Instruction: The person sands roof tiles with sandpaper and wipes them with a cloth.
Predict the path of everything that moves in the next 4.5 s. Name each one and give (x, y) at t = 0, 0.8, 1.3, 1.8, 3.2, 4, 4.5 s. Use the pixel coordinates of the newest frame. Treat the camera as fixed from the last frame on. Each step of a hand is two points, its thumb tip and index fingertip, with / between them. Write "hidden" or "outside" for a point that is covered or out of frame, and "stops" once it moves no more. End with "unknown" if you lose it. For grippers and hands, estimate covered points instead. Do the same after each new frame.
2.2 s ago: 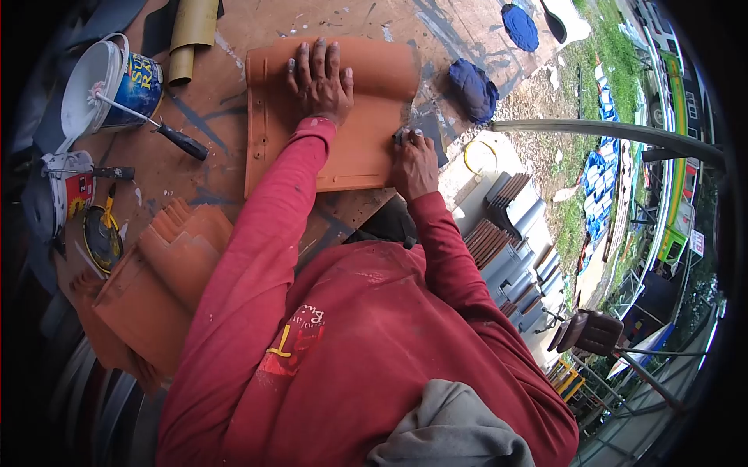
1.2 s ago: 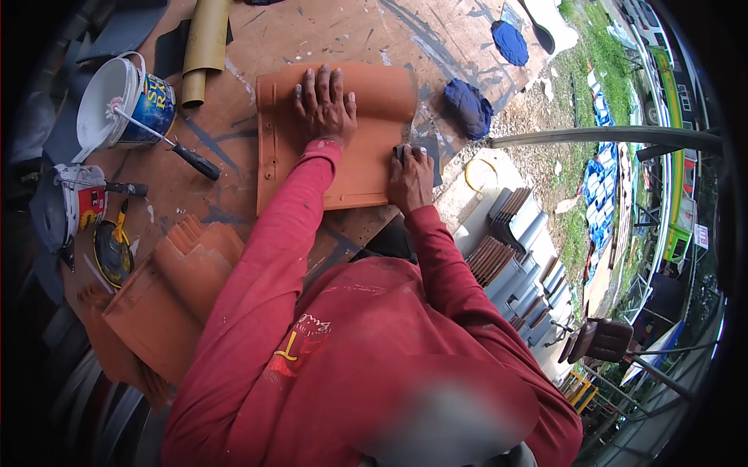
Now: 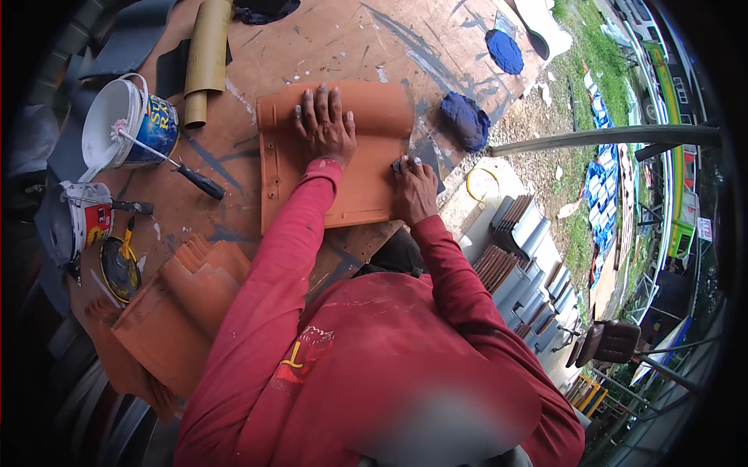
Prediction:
dark gray sandpaper sheet: (421, 162) (422, 160) (420, 171) (430, 155) (420, 154) (402, 155) (423, 94)
right hand: (397, 173)/(404, 155) (402, 168)/(407, 150) (402, 176)/(405, 159) (404, 154)/(410, 141) (394, 154)/(409, 139) (383, 172)/(386, 151) (399, 97)/(402, 86)

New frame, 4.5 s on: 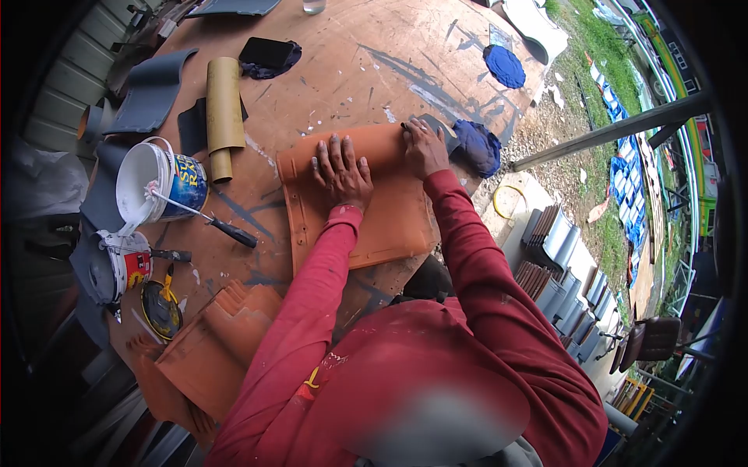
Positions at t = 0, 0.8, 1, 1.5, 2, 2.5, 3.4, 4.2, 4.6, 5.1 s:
terracotta roof tile: (356, 196) (359, 196) (363, 192) (384, 185) (391, 186) (408, 175) (465, 188) (474, 208) (479, 216) (477, 203)
dark gray sandpaper sheet: (429, 130) (424, 118) (429, 127) (458, 105) (447, 117) (450, 120) (462, 131) (452, 194) (448, 196) (452, 190)
left hand: (362, 159)/(346, 136) (362, 158)/(348, 136) (363, 156)/(348, 133) (381, 154)/(362, 131) (419, 145)/(406, 117) (421, 101)/(403, 113) (476, 199)/(452, 165) (479, 213)/(462, 185) (482, 220)/(468, 194) (484, 207)/(462, 176)
right hand: (407, 136)/(408, 124) (408, 126)/(406, 121) (413, 139)/(408, 132) (462, 116)/(462, 99) (443, 145)/(449, 113) (444, 141)/(446, 111) (463, 133)/(461, 127) (459, 222)/(457, 190) (457, 226)/(455, 196) (462, 217)/(457, 188)

